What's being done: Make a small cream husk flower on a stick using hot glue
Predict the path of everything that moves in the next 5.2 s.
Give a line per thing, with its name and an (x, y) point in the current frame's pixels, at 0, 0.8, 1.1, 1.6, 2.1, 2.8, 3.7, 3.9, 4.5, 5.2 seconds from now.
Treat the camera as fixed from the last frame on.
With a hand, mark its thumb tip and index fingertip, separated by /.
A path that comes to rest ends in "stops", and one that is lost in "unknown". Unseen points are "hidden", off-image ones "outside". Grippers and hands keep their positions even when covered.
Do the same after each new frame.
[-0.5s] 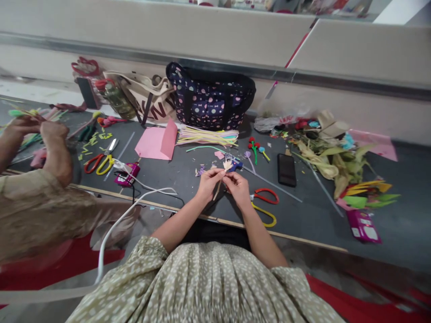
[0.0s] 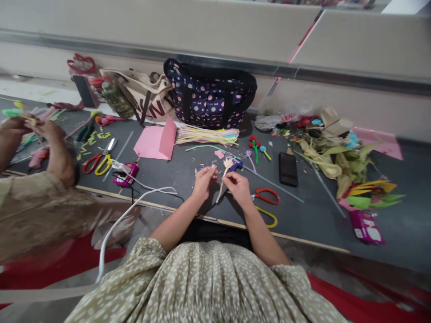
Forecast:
cream husk flower on a stick: (225, 174) (224, 176) (223, 177) (218, 175) (214, 177) (202, 172) (200, 175) (200, 174) (202, 174) (203, 176)
blue hot glue gun: (236, 164) (236, 164) (236, 164) (236, 164) (236, 164) (236, 164) (239, 166) (240, 167) (224, 179) (217, 180)
left hand: (216, 166)/(217, 173) (224, 176)/(223, 176) (226, 178)/(224, 178) (222, 174)/(219, 175) (216, 173)/(216, 174) (203, 165)/(204, 166) (200, 171)/(201, 171) (199, 170)/(201, 170) (202, 171)/(203, 170) (203, 171)/(204, 170)
right hand: (223, 178)/(224, 182) (221, 182)/(219, 180) (219, 183)/(218, 185) (219, 183)/(218, 184) (223, 175)/(221, 176) (237, 169)/(240, 168) (238, 168)/(239, 169) (237, 171)/(238, 170) (217, 185)/(219, 182) (213, 185)/(216, 185)

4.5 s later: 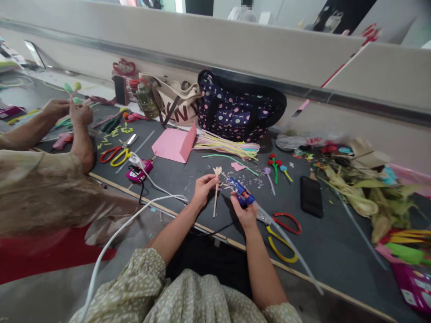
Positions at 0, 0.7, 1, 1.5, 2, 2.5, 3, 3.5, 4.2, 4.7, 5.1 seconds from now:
blue hot glue gun: (241, 192) (234, 192) (234, 192) (234, 192) (234, 192) (233, 193) (234, 193) (234, 193) (236, 192) (250, 184) (244, 180)
right hand: (233, 197)/(234, 195) (228, 197)/(230, 198) (228, 197)/(230, 198) (227, 197)/(231, 198) (227, 197)/(230, 198) (226, 198)/(230, 199) (227, 198)/(231, 200) (227, 198)/(231, 200) (228, 197)/(231, 198) (249, 181)/(249, 181) (244, 177)/(246, 177)

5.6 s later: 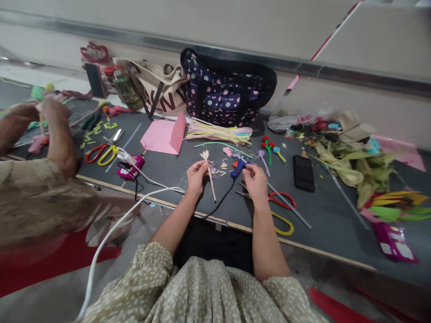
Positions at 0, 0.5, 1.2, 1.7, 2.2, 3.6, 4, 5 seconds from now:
cream husk flower on a stick: (209, 168) (210, 170) (215, 176) stops
left hand: (209, 163)/(208, 162) (210, 164)/(210, 163) (217, 169)/(217, 168) stops
right hand: (243, 170)/(244, 167) (223, 173)/(223, 177) (229, 158)/(229, 159) (226, 158)/(225, 160) (226, 160)/(224, 161) (224, 162)/(224, 164) (224, 162)/(223, 164) (224, 164)/(222, 160)

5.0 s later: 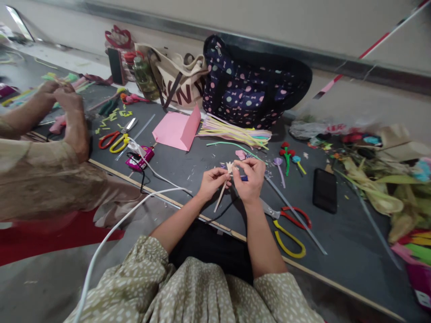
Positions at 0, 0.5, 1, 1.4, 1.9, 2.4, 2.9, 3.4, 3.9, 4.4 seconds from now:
blue hot glue gun: (243, 177) (243, 177) (243, 177) (243, 177) (243, 177) (243, 177) (243, 177) (243, 177) (256, 172) (265, 174)
left hand: (231, 176)/(229, 175) (224, 174)/(224, 174) (226, 175)/(226, 175) (227, 175)/(227, 176) (228, 175)/(228, 175) (226, 172)/(224, 172) (229, 174)/(227, 174) (225, 170)/(224, 171) stops
right hand: (236, 168)/(235, 164) (228, 175)/(236, 166) (229, 175)/(235, 165) (229, 175)/(236, 162) (229, 174)/(237, 157) (233, 169)/(237, 157) (235, 167)/(235, 163) (273, 168)/(268, 165) (245, 171)/(250, 178) (262, 170)/(260, 174)

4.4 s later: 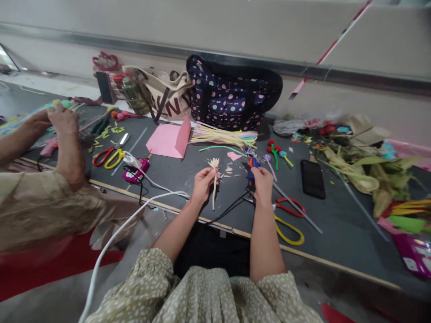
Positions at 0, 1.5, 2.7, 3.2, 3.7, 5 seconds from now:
blue hot glue gun: (253, 168) (232, 176) stops
right hand: (253, 168)/(253, 171) (226, 182)/(226, 180) stops

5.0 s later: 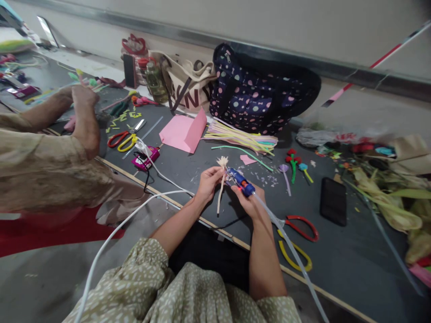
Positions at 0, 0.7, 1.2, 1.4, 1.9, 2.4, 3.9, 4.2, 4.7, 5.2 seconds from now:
blue hot glue gun: (242, 182) (243, 183) (242, 183) (242, 182) (276, 181) (256, 177) (249, 175) stops
left hand: (225, 170)/(225, 171) (225, 170)/(225, 171) (225, 170)/(224, 171) (224, 170)/(225, 171) (224, 169)/(224, 169) (222, 169)/(222, 168) (229, 174)/(229, 174) stops
right hand: (233, 186)/(235, 187) (234, 187)/(236, 188) (233, 187)/(235, 188) (233, 186)/(235, 188) (265, 176)/(261, 178) (255, 174)/(253, 174) (241, 168)/(237, 165) (242, 167)/(242, 161) (240, 169)/(241, 162) (240, 168)/(239, 166)

